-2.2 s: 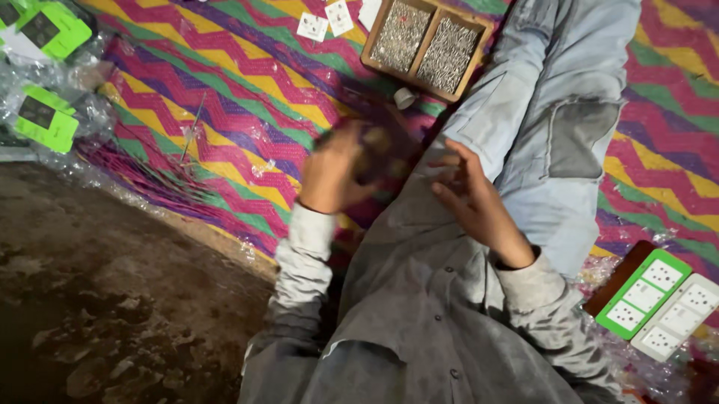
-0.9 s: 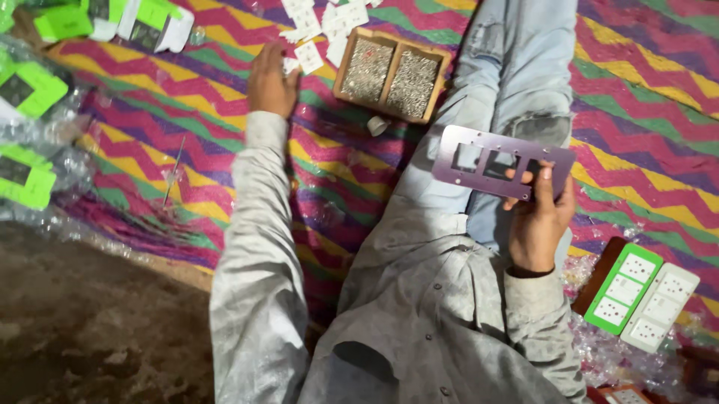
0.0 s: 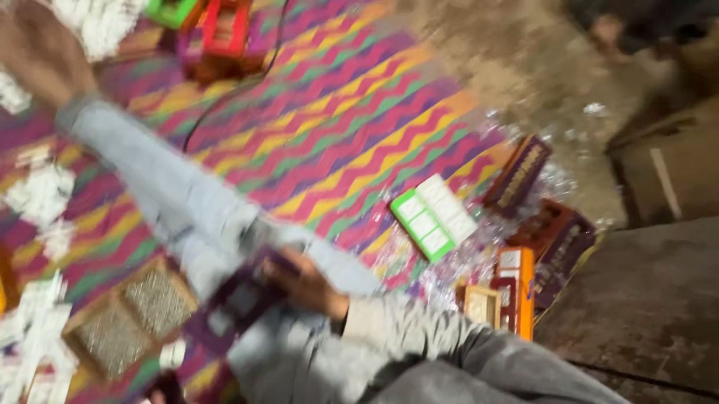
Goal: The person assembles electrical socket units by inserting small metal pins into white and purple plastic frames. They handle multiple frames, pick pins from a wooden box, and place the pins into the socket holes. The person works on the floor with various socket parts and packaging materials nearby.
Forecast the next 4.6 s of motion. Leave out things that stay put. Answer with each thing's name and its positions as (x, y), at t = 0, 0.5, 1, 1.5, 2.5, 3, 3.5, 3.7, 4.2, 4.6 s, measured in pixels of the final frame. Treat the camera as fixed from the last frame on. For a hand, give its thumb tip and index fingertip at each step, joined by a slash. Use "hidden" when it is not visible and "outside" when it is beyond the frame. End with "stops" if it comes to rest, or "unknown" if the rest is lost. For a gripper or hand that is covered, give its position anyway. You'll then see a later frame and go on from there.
purple three-slot faceplate: (242, 301) (257, 277) (256, 276) (259, 276) (291, 276) (277, 297) (284, 297) (292, 292) (282, 315) (291, 306)
white socket module: hidden hidden hidden hidden (275, 323) (267, 319) (276, 308) (285, 298) (261, 315) (269, 306)
left hand: (139, 302)/(109, 298) (126, 170)/(108, 164) (125, 178)/(116, 171) (137, 191)/(137, 182) (250, 322)/(258, 299) (243, 329)/(253, 297) (272, 313)/(254, 294) (281, 303)/(261, 289) (278, 313)/(243, 299) (283, 302)/(260, 294)
right hand: (269, 269)/(266, 266) (263, 280)/(258, 276) (262, 282)/(256, 279) (263, 276)/(261, 268) (287, 345)/(250, 324) (278, 335)/(246, 323) (248, 330)/(213, 305) (181, 313)/(174, 306) (151, 319)/(147, 314) (129, 316)/(111, 302)

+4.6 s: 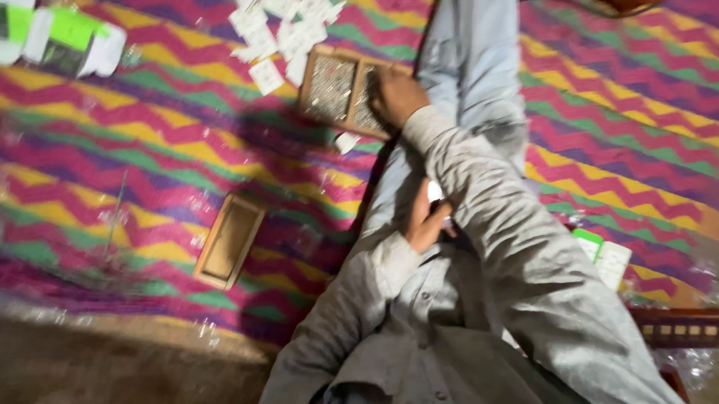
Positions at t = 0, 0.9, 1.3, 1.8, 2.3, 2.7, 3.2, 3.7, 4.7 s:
purple three-slot faceplate: (449, 211) (482, 207) (489, 206) (481, 205) (478, 211) (485, 200) (485, 198) (507, 206) (500, 190)
white socket module: (436, 193) (456, 206) (468, 205) (465, 207) (462, 210) (456, 205) (456, 204) (474, 205) (453, 199)
left hand: (449, 203)/(438, 178) (453, 203)/(451, 179) (465, 198)/(465, 176) (462, 201)/(464, 178) (455, 201)/(458, 183) (452, 196)/(455, 175) (450, 195)/(452, 173) (467, 210)/(456, 176) (480, 230)/(441, 181)
right hand: (370, 92)/(374, 70) (526, 181)/(523, 179) (488, 207)/(499, 197) (473, 204)/(479, 193) (468, 201)/(473, 190) (473, 199)/(475, 194) (469, 194)/(487, 168) (551, 210)/(535, 211) (544, 183)/(523, 175)

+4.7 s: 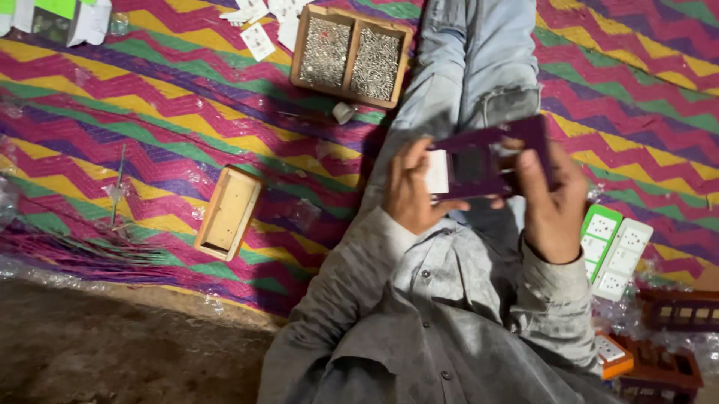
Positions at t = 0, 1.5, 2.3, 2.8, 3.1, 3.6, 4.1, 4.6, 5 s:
purple three-slot faceplate: (483, 162) (343, 126) (411, 123) (408, 121) stops
white socket module: (436, 172) (368, 160) (425, 159) stops
left hand: (465, 205)/(424, 153) (334, 162)/(368, 141) (382, 151)/(427, 134) (378, 150)/(429, 136) (379, 150)/(426, 134) stops
right hand: (526, 154)/(508, 145) (422, 140)/(421, 134) (447, 161)/(448, 150) (443, 159)/(445, 148) (443, 160)/(445, 149) (445, 158)/(445, 148) (441, 163)/(447, 150) (433, 176)/(443, 163) (434, 175)/(446, 158)

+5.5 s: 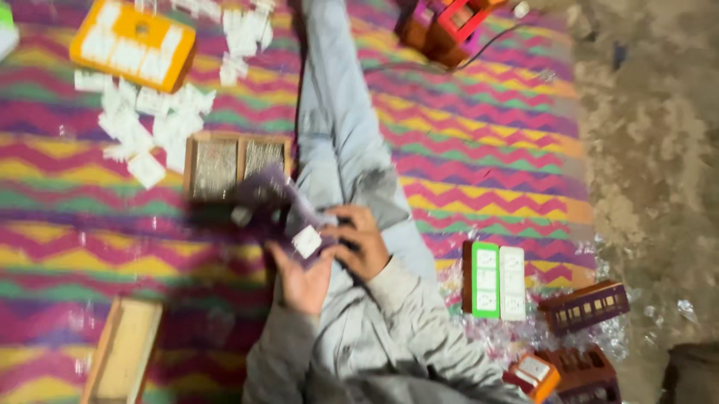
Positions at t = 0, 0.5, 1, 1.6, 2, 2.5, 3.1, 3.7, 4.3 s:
purple three-slot faceplate: (285, 213) (285, 217) (284, 215) (306, 217) (287, 223) (182, 250) (210, 244) (268, 230) (287, 229)
white socket module: (307, 241) (306, 241) (304, 240) (316, 249) (302, 253) (213, 280) (240, 278) (295, 271) (308, 273)
left hand: (267, 240)/(304, 216) (265, 237)/(303, 217) (267, 239)/(296, 219) (315, 246)/(295, 223) (298, 246)/(292, 234) (206, 275)/(193, 261) (239, 271)/(220, 253) (296, 261)/(277, 243) (310, 265)/(294, 249)
right hand: (325, 252)/(326, 230) (324, 258)/(324, 237) (325, 256)/(326, 236) (329, 247)/(321, 237) (321, 233)/(318, 215) (258, 186)/(261, 183) (260, 171)/(266, 170) (341, 260)/(339, 256) (325, 271)/(327, 262)

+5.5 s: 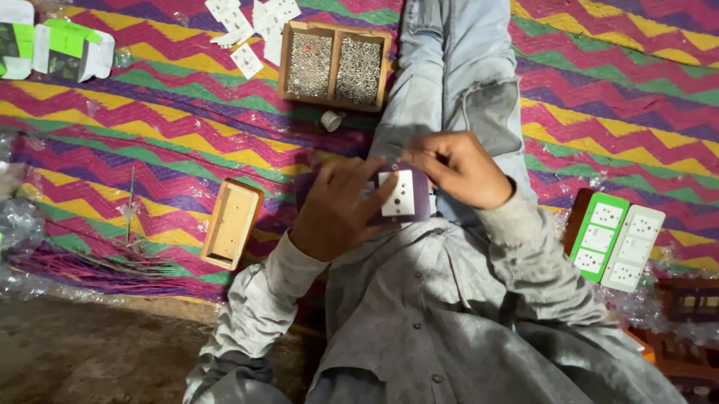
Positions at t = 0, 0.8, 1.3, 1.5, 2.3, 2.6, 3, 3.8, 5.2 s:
purple three-slot faceplate: (365, 193) (221, 181) (291, 181) (327, 184) (396, 194) (393, 194) (394, 194) (403, 198) (400, 193)
white socket module: (397, 193) (197, 160) (278, 156) (316, 155) (395, 167) (393, 166) (393, 165) (404, 170) (398, 166)
left hand: (397, 225)/(394, 172) (179, 196)/(225, 147) (245, 183)/(303, 153) (280, 181)/(337, 151) (353, 184)/(398, 157) (349, 184)/(397, 158) (348, 180)/(399, 160) (358, 187)/(414, 169) (348, 185)/(415, 159)
right hand: (409, 154)/(406, 158) (299, 81)/(300, 80) (327, 100)/(326, 94) (362, 152)/(362, 142) (416, 170)/(421, 156) (413, 169)/(418, 156) (415, 168)/(418, 154) (426, 173)/(432, 163) (417, 200)/(424, 171)

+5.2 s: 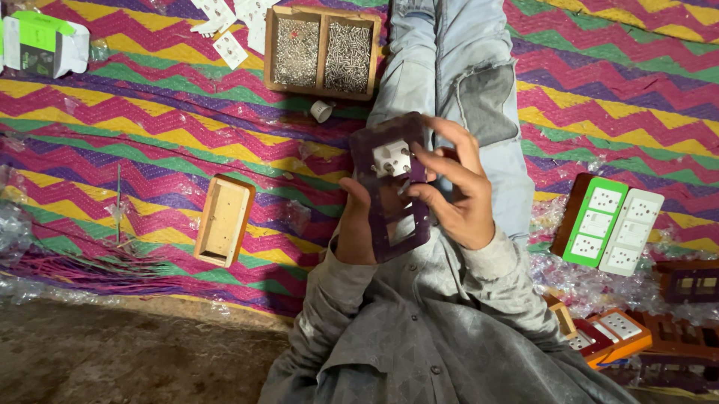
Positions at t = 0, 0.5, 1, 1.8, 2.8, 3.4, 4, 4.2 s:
purple three-slot faceplate: (393, 186) (390, 186) (389, 186) (384, 188) (420, 158) (378, 160) (369, 161) (391, 157)
white socket module: (391, 158) (386, 159) (387, 158) (382, 159) (396, 177) (384, 168) (376, 168) (374, 170)
left hand: (339, 180)/(408, 150) (339, 177)/(406, 152) (338, 181)/(404, 157) (332, 181)/(394, 151) (399, 173)/(404, 161) (384, 164)/(382, 150) (379, 164)/(376, 152) (376, 165)/(373, 159)
right hand: (412, 193)/(418, 163) (403, 192)/(411, 176) (407, 189)/(421, 159) (401, 191)/(413, 162) (404, 87)/(413, 71) outside outside (286, 2)/outside

